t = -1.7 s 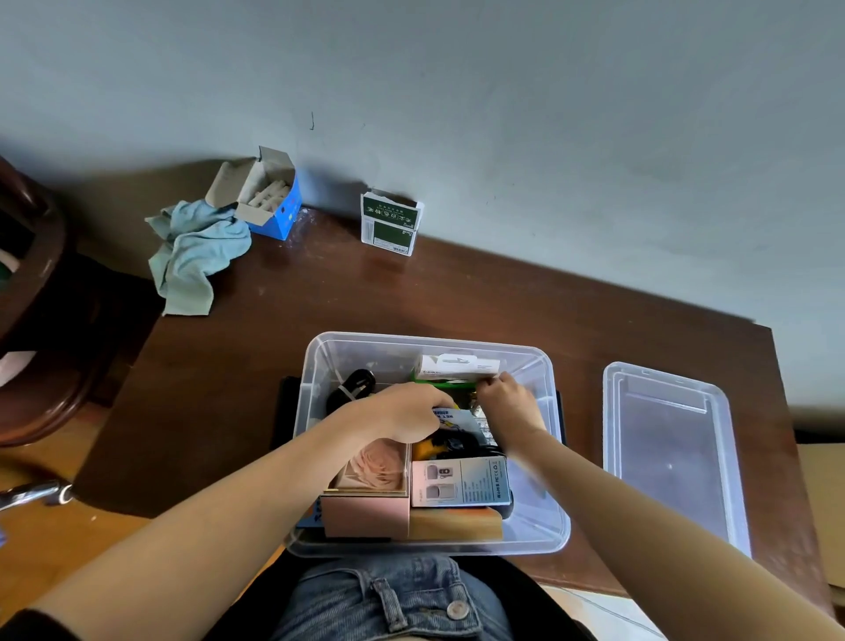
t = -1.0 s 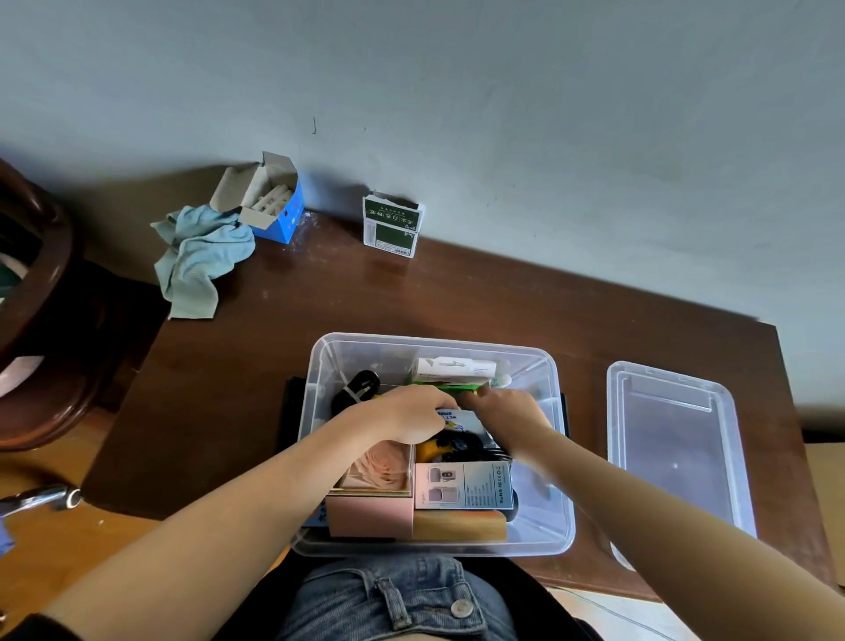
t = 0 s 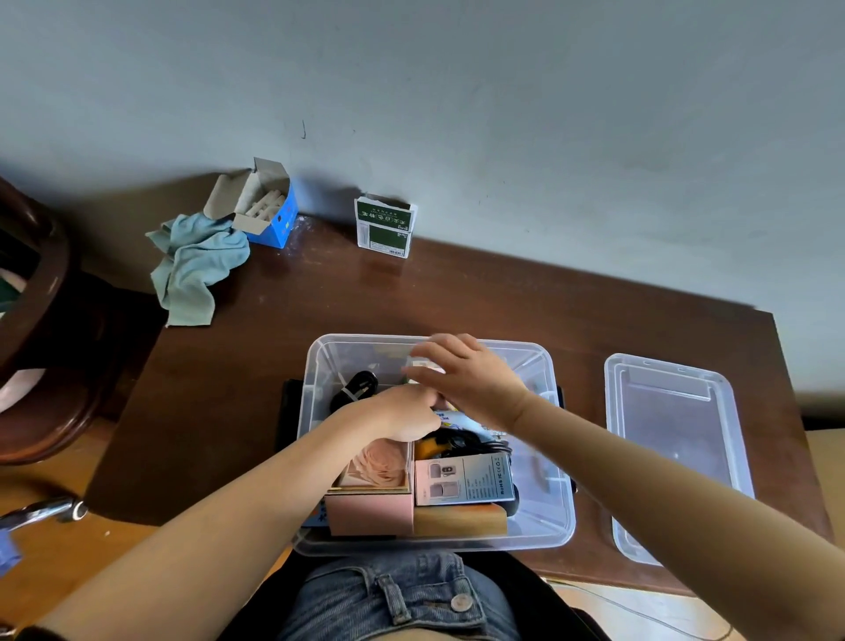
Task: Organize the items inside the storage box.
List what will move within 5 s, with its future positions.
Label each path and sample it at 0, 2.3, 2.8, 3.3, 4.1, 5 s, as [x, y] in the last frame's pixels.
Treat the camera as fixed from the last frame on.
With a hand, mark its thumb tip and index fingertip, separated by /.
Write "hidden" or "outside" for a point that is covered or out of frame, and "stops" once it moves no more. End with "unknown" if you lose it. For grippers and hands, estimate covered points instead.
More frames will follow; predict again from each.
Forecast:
pink rose display box: [372, 485] [372, 485] [361, 483] [349, 480] [392, 475] [392, 475]
coiled black cable: [466, 441] [466, 441] [466, 441] [466, 441] [494, 423] [463, 430]
blue cartoon-print packet: [461, 422] hidden hidden [429, 405] [465, 376] [470, 382]
right hand: [431, 383]/[411, 370] [372, 424]/[368, 425] unknown

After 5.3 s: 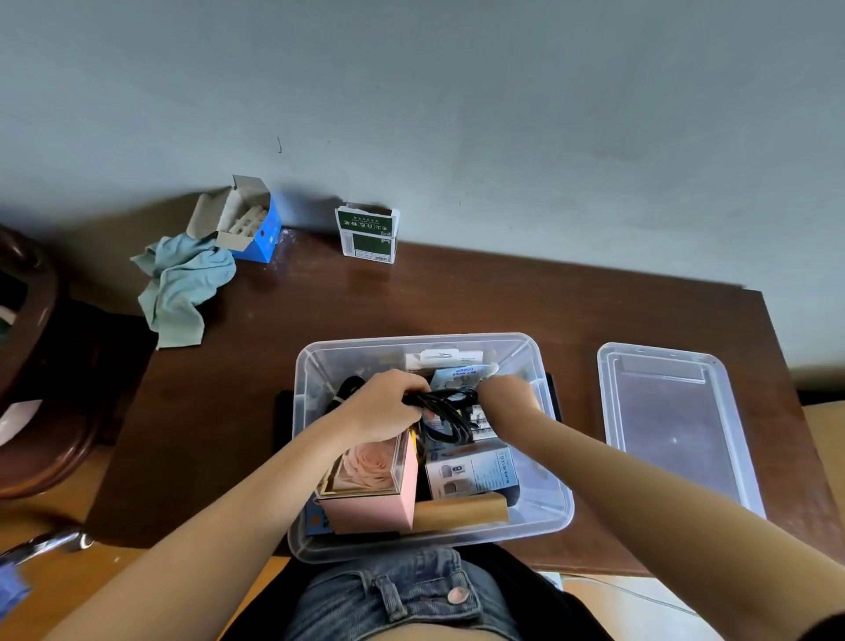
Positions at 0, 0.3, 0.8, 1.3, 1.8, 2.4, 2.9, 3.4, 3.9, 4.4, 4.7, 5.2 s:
coiled black cable: [444, 412] [408, 373] [384, 385] [386, 374] stops
light blue printed carton: [471, 472] [471, 468] [474, 435] [487, 428] [493, 418] [494, 429] [499, 425] [464, 412] [458, 457] [465, 456] [469, 397] [448, 388]
blue cartoon-print packet: [461, 378] [461, 378] [461, 378] [461, 378] [461, 378] [480, 385] [449, 450] [451, 469] [453, 487] stops
left hand: [418, 409]/[432, 417] [392, 369]/[402, 371] [379, 382]/[377, 345] [432, 412]/[446, 421] [426, 425]/[444, 394] [447, 397]/[465, 398] [415, 420]/[480, 364] [479, 514]/[505, 475] [423, 406]/[458, 406] [426, 423]/[448, 421] [416, 435]/[409, 437] [421, 444]/[447, 424]
right hand: [508, 396]/[493, 400] [457, 425]/[496, 444] [462, 440]/[504, 427] [480, 413]/[509, 406] [479, 414]/[511, 396] [486, 423]/[512, 403] [486, 409]/[512, 397] [461, 390]/[489, 382] [456, 432]/[479, 430] [464, 432]/[484, 430] [475, 375]/[496, 377] [448, 372]/[479, 368]

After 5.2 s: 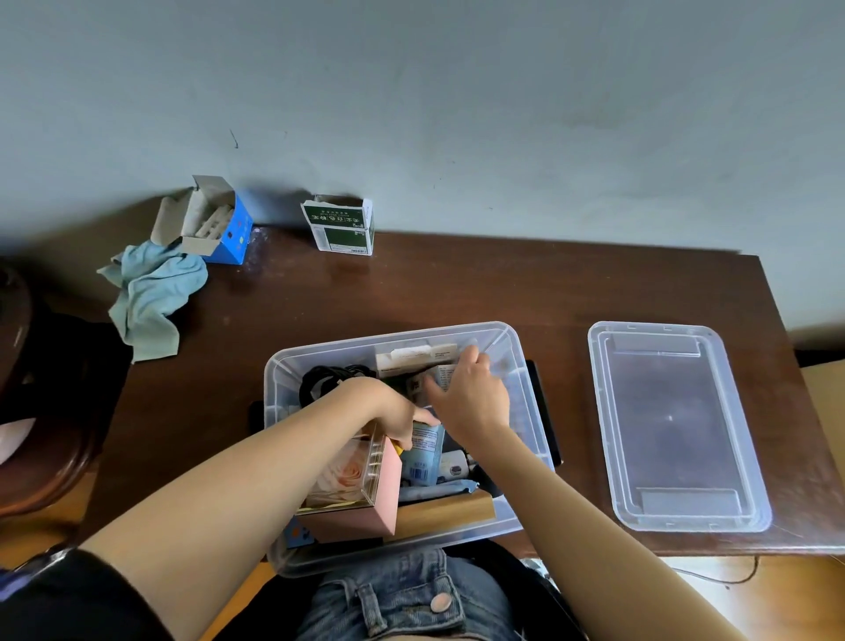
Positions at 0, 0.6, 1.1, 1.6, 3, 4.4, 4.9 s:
yellow tape measure: [395, 444] [390, 411] stops
left hand: [406, 443]/[434, 419] [381, 355]/[352, 386] [399, 355]/[381, 386] [418, 372]/[397, 355] [411, 370]/[391, 393] [431, 371]/[391, 391] [439, 391]/[422, 385]
right hand: [429, 368]/[462, 361] [431, 417]/[474, 387] [446, 412]/[441, 405] [462, 436]/[438, 406] [469, 428]/[467, 397] [473, 420]/[472, 428] [465, 416]/[467, 428]

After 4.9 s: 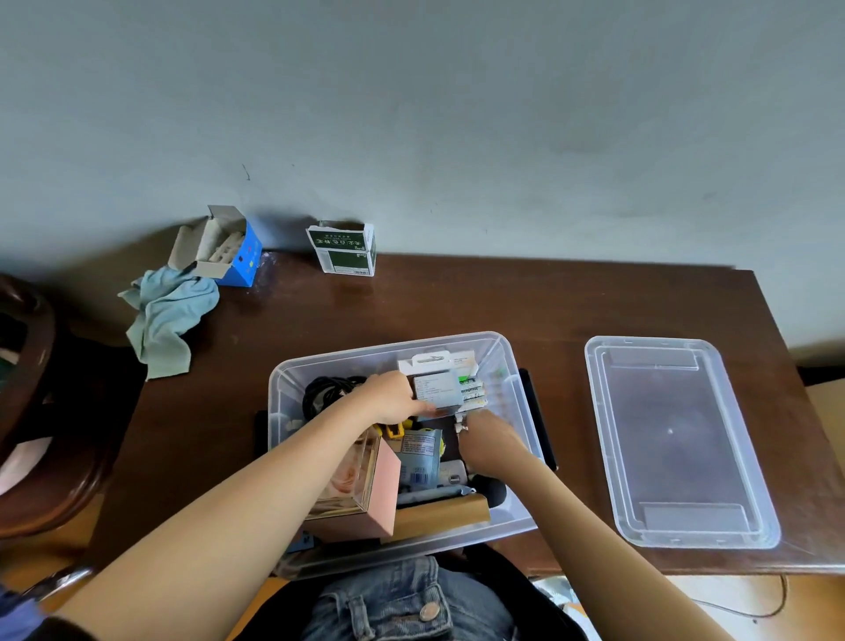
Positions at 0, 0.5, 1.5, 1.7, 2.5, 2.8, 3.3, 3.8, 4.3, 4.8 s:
pink rose display box: [357, 486] [341, 491] [318, 417] [314, 424] [291, 430] stops
light blue printed carton: [438, 393] [435, 398] [435, 398] [435, 398] [435, 398] [435, 398] [442, 404] [455, 410] [443, 413] [433, 388]
light blue tissue packet: [420, 459] [420, 459] [411, 460] [407, 456] [419, 457] [388, 459] [385, 439] [391, 451] [397, 462] [391, 467]
yellow tape measure: [395, 428] [395, 428] [395, 428] [395, 428] [395, 428] [395, 428] [395, 428] [391, 416] [388, 406] [385, 397]
left hand: [437, 404]/[421, 398] [398, 431]/[393, 421] [353, 434]/[344, 359] [342, 426]/[340, 400] [371, 483]/[384, 472] [394, 452]/[388, 417] [396, 462]/[376, 461] [412, 407]/[423, 401] [393, 433]/[397, 410] [392, 434]/[395, 417]
right hand: [463, 429]/[466, 440] [463, 448]/[462, 457] [423, 453]/[431, 462] [403, 445]/[409, 453] [440, 436]/[437, 446] [399, 444]/[395, 455] [452, 404]/[476, 368] [436, 419]/[480, 368] [442, 405]/[477, 384] [395, 382]/[457, 372]

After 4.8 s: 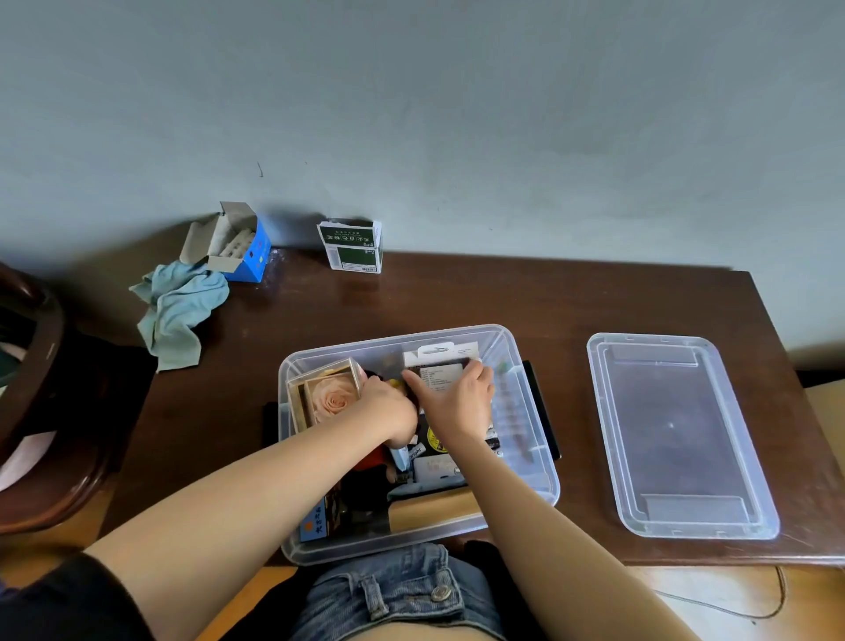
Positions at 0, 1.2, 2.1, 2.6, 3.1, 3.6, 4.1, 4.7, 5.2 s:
light blue tissue packet: [400, 456] [403, 462] [398, 459] [399, 445] [376, 386] stops
left hand: [401, 424]/[403, 409] [390, 452]/[392, 428] [407, 453]/[386, 425] [401, 440]/[392, 414] [382, 407]/[386, 388] [388, 402]/[380, 402] [383, 400]/[379, 398] stops
right hand: [405, 373]/[464, 365] [428, 444]/[417, 442] [488, 422]/[474, 408] [497, 424]/[482, 417] [423, 439]/[409, 423] [427, 439]/[426, 442] [502, 424]/[488, 431] [493, 421]/[478, 419] [486, 434]/[480, 433]

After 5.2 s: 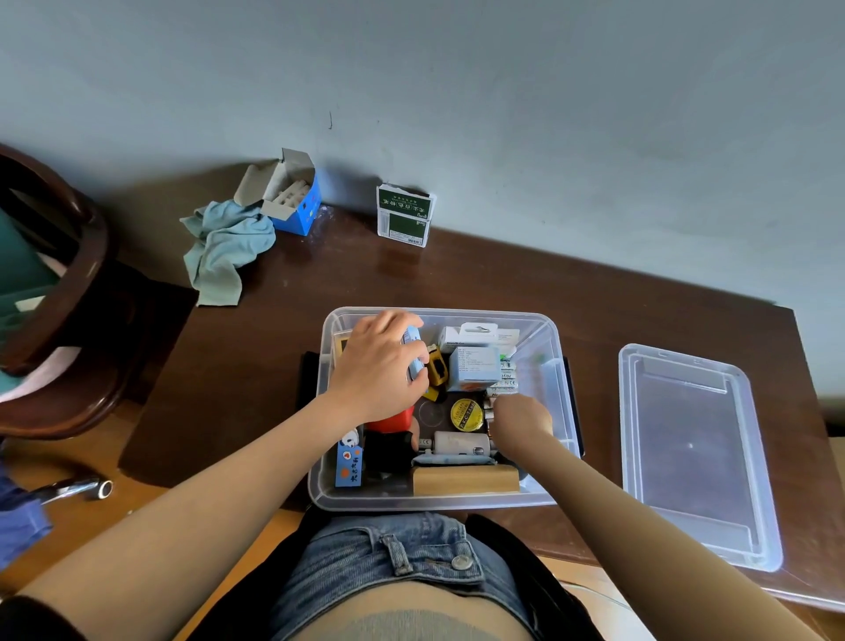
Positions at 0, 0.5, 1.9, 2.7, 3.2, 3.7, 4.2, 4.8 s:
light blue tissue packet: [413, 353] [412, 352] [413, 352] [413, 352] [417, 350] [435, 383] [424, 376] [424, 376]
red and black figurine: [389, 439] [389, 439] [389, 439] [388, 441] [390, 421] [397, 423] [395, 438] [376, 427]
left hand: [420, 368]/[416, 367] [418, 368]/[416, 366] [423, 367]/[419, 362] [421, 369]/[421, 362] [424, 365]/[424, 342] [419, 419]/[414, 410] [397, 480]/[405, 414] [361, 461]/[388, 398]
right hand: [509, 421]/[502, 419] [417, 439]/[425, 433] [522, 413]/[507, 409] [386, 462]/[406, 424] [379, 455]/[393, 416] [403, 455]/[397, 434] [418, 432]/[406, 437] [394, 449]/[389, 440]

